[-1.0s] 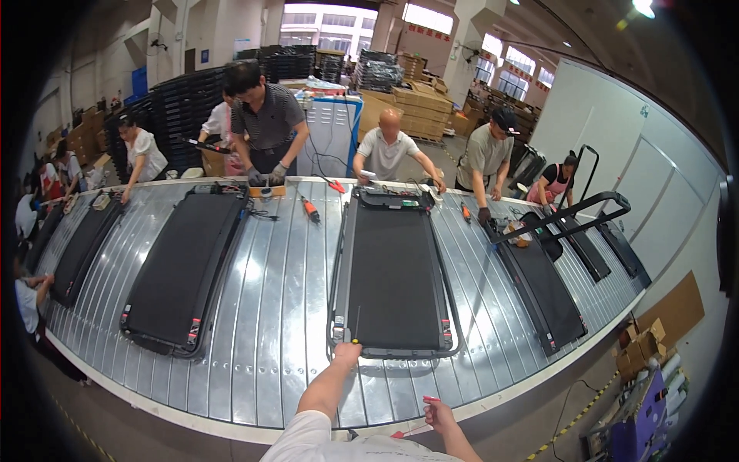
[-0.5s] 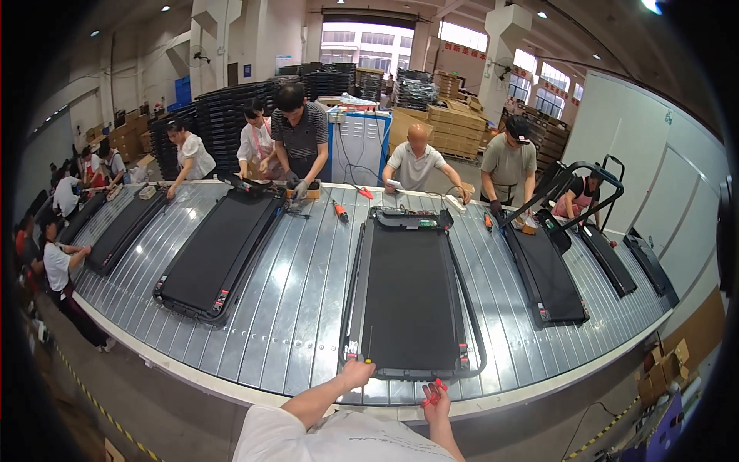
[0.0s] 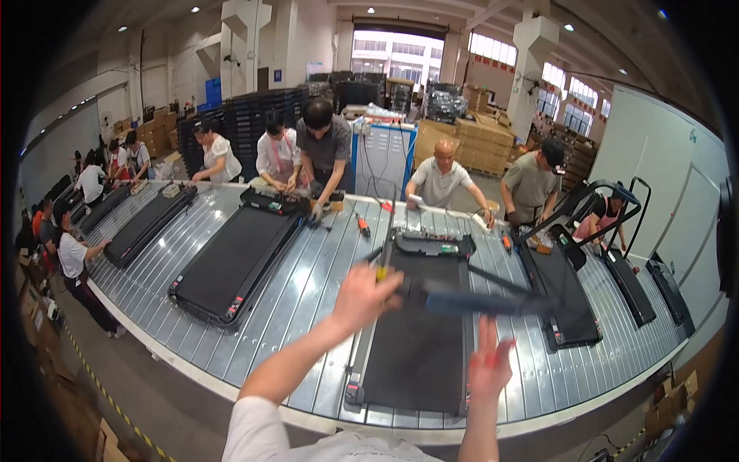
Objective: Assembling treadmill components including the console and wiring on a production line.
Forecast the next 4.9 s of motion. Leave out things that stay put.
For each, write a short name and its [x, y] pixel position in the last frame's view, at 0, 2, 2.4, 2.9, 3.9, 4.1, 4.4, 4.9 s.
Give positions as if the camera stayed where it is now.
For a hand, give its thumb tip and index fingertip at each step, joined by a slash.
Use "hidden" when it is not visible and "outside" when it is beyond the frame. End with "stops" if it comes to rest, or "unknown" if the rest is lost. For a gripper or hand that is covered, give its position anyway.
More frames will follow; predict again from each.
red safety key with cord: [499, 353] [479, 193] stops
black treadmill handlebar with console: [468, 300] [467, 213] [478, 139] [495, 131] [466, 126] [473, 127] stops
left hand: [395, 304]/[397, 280] [361, 420]/[365, 413] [376, 408]/[373, 410] [400, 398]/[395, 398] [373, 403]/[368, 401] [379, 410]/[377, 408] [376, 407]/[373, 406] [375, 404]/[374, 404]
right hand: [507, 345]/[509, 336] [509, 213]/[518, 205] [512, 140]/[522, 139] [520, 132]/[519, 137] [494, 132]/[508, 125] [501, 133]/[515, 127] [507, 130]/[518, 130] [517, 134]/[512, 128]

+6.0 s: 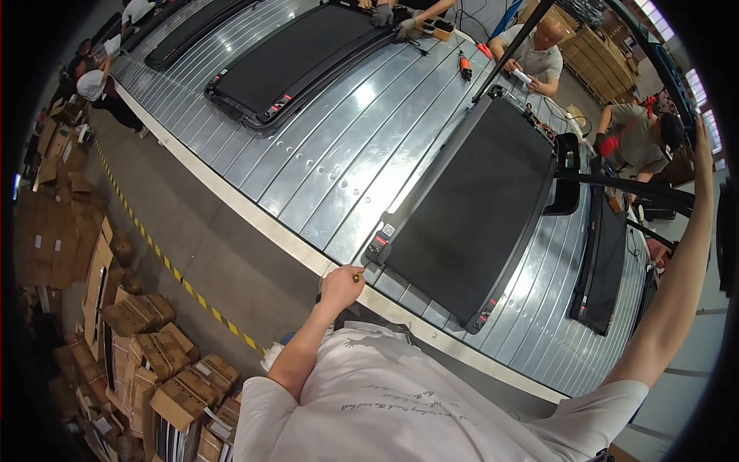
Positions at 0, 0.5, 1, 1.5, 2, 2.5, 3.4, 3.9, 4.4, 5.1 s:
yellow-and-black handled screwdriver: [358, 277] [442, 281] [465, 284] [484, 265] hidden hidden hidden [520, 336] [487, 329] [457, 326]
black treadmill handlebar with console: [670, 75] [686, 111] [695, 129] [692, 147] [689, 132] [693, 125] [698, 144] [704, 157] [706, 144] [711, 181]
left hand: [364, 276]/[365, 272] [440, 282]/[440, 279] [463, 285]/[463, 281] [482, 275]/[479, 273] [498, 275]/[494, 273] [507, 277]/[500, 274] [514, 296]/[508, 292] [523, 337]/[518, 331] [493, 334]/[491, 325] [471, 339]/[466, 318]

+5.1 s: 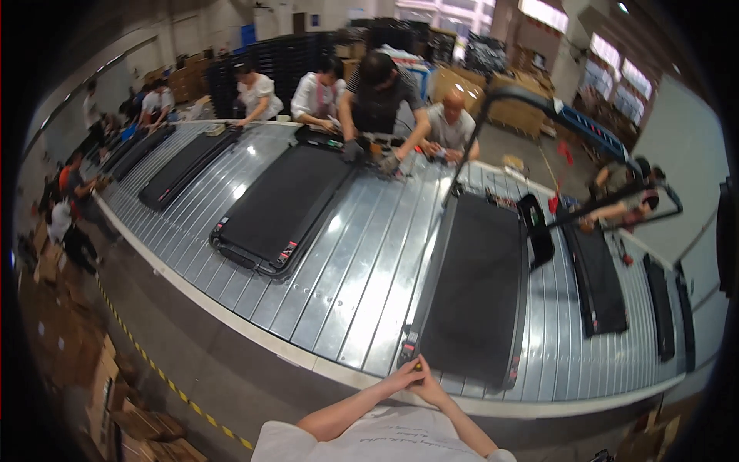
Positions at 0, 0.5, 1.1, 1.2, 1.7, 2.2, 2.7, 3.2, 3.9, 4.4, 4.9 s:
yellow-and-black handled screwdriver: [417, 366] [446, 369] [434, 365] [440, 364] [437, 362] [408, 362] [410, 367] [416, 380] [520, 390] [581, 379] [573, 387]
left hand: [427, 371]/[424, 359] [441, 356]/[435, 352] [440, 351]/[437, 353] [444, 355]/[441, 359] [438, 352]/[438, 359] [415, 353]/[414, 360] [389, 345]/[386, 351] [329, 343]/[330, 349] [373, 382]/[371, 384] [509, 394]/[502, 391] [458, 416]/[452, 416]
right hand: [407, 383]/[421, 354] [439, 375]/[446, 363] [432, 372]/[440, 362] [437, 372]/[442, 362] [436, 376]/[443, 374] [399, 372]/[417, 369] [406, 377]/[412, 369] [425, 390]/[417, 386] [514, 394]/[513, 394] [578, 387]/[584, 378] [574, 396]/[573, 388]

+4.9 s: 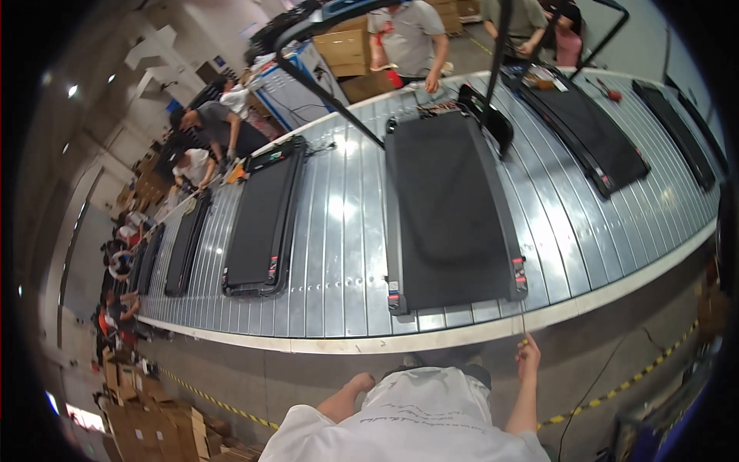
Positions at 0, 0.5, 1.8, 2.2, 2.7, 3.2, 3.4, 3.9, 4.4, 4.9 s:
yellow-and-black handled screwdriver: [524, 333] [520, 344] [380, 349] [449, 343] [537, 324] [538, 326] [541, 322] [533, 320] [517, 340] [525, 357]
left hand: [376, 380]/[376, 379] [388, 372]/[388, 368] [327, 349]/[330, 350] [338, 353]/[339, 354] [410, 366]/[409, 364] [407, 362]/[406, 359] [406, 355]/[405, 351] [384, 368]/[382, 365] [357, 378]/[359, 375] [379, 370]/[380, 367]
right hand: [525, 347]/[528, 333] [540, 352]/[526, 352] [377, 359]/[385, 348] [441, 348]/[455, 342] [530, 336]/[540, 322] [541, 331]/[543, 321] [552, 330]/[550, 326] [535, 332]/[548, 324] [513, 354]/[514, 345] [526, 364]/[519, 363]

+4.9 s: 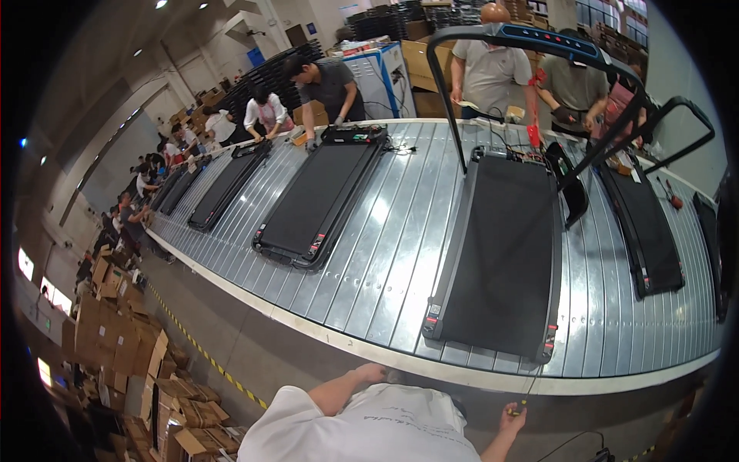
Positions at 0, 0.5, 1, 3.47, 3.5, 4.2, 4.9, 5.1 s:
yellow-and-black handled screwdriver: [525, 400] [546, 372] [551, 377] [417, 441] [416, 446] [403, 443] [339, 417] [307, 398]
red safety key with cord: [535, 106] [535, 106] [535, 106] [540, 98] [528, 99] [382, 368] [365, 337] [347, 335]
left hand: [383, 376]/[384, 373] [379, 370]/[377, 369] [428, 362]/[429, 358] [430, 448]/[428, 451] [429, 450]/[428, 453] [412, 444]/[413, 445] [332, 420]/[332, 421] [312, 404]/[312, 404]
right hand: [524, 407]/[518, 404] [541, 379]/[551, 372] [560, 386]/[552, 384] [528, 74]/[523, 73] [529, 74]/[523, 74] [374, 343]/[370, 347] [364, 322]/[366, 325] [345, 320]/[347, 322]

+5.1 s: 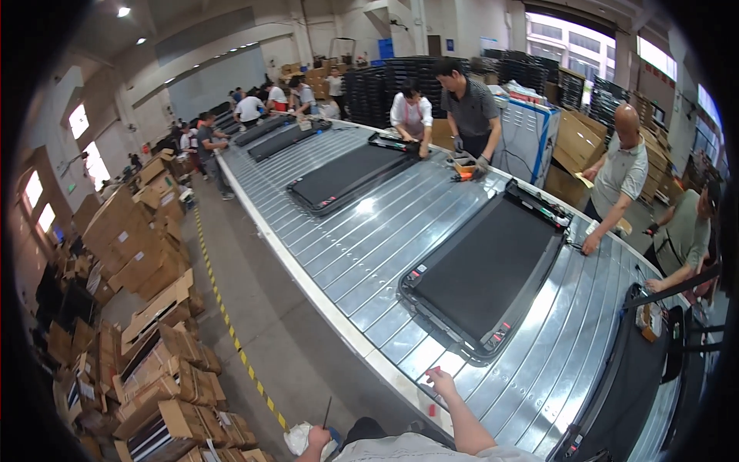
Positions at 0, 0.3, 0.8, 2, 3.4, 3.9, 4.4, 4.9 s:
yellow-and-black handled screwdriver: [324, 420] [357, 373] [418, 321] [432, 301] [464, 183] [490, 196] [410, 292] [367, 336]
red safety key with cord: [432, 393] [439, 399] [447, 393] [454, 382] [489, 226] [495, 232] [516, 237] [516, 237]
black treadmill handlebar with console: [439, 329] [439, 329] [439, 317] [447, 314] [510, 189] [518, 200] [526, 211] [555, 150]
left hand: [327, 430]/[326, 428] [355, 381]/[356, 379] [409, 323]/[418, 321] [418, 303]/[424, 302] [457, 186]/[478, 160] [468, 193]/[486, 168] [440, 229]/[454, 207] [354, 335]/[361, 339]
right hand: [430, 372]/[428, 375] [448, 389]/[442, 392] [453, 384]/[449, 382] [467, 383]/[469, 376] [536, 218]/[521, 201] [542, 218]/[526, 207] [548, 253]/[559, 248] [581, 154]/[598, 150]

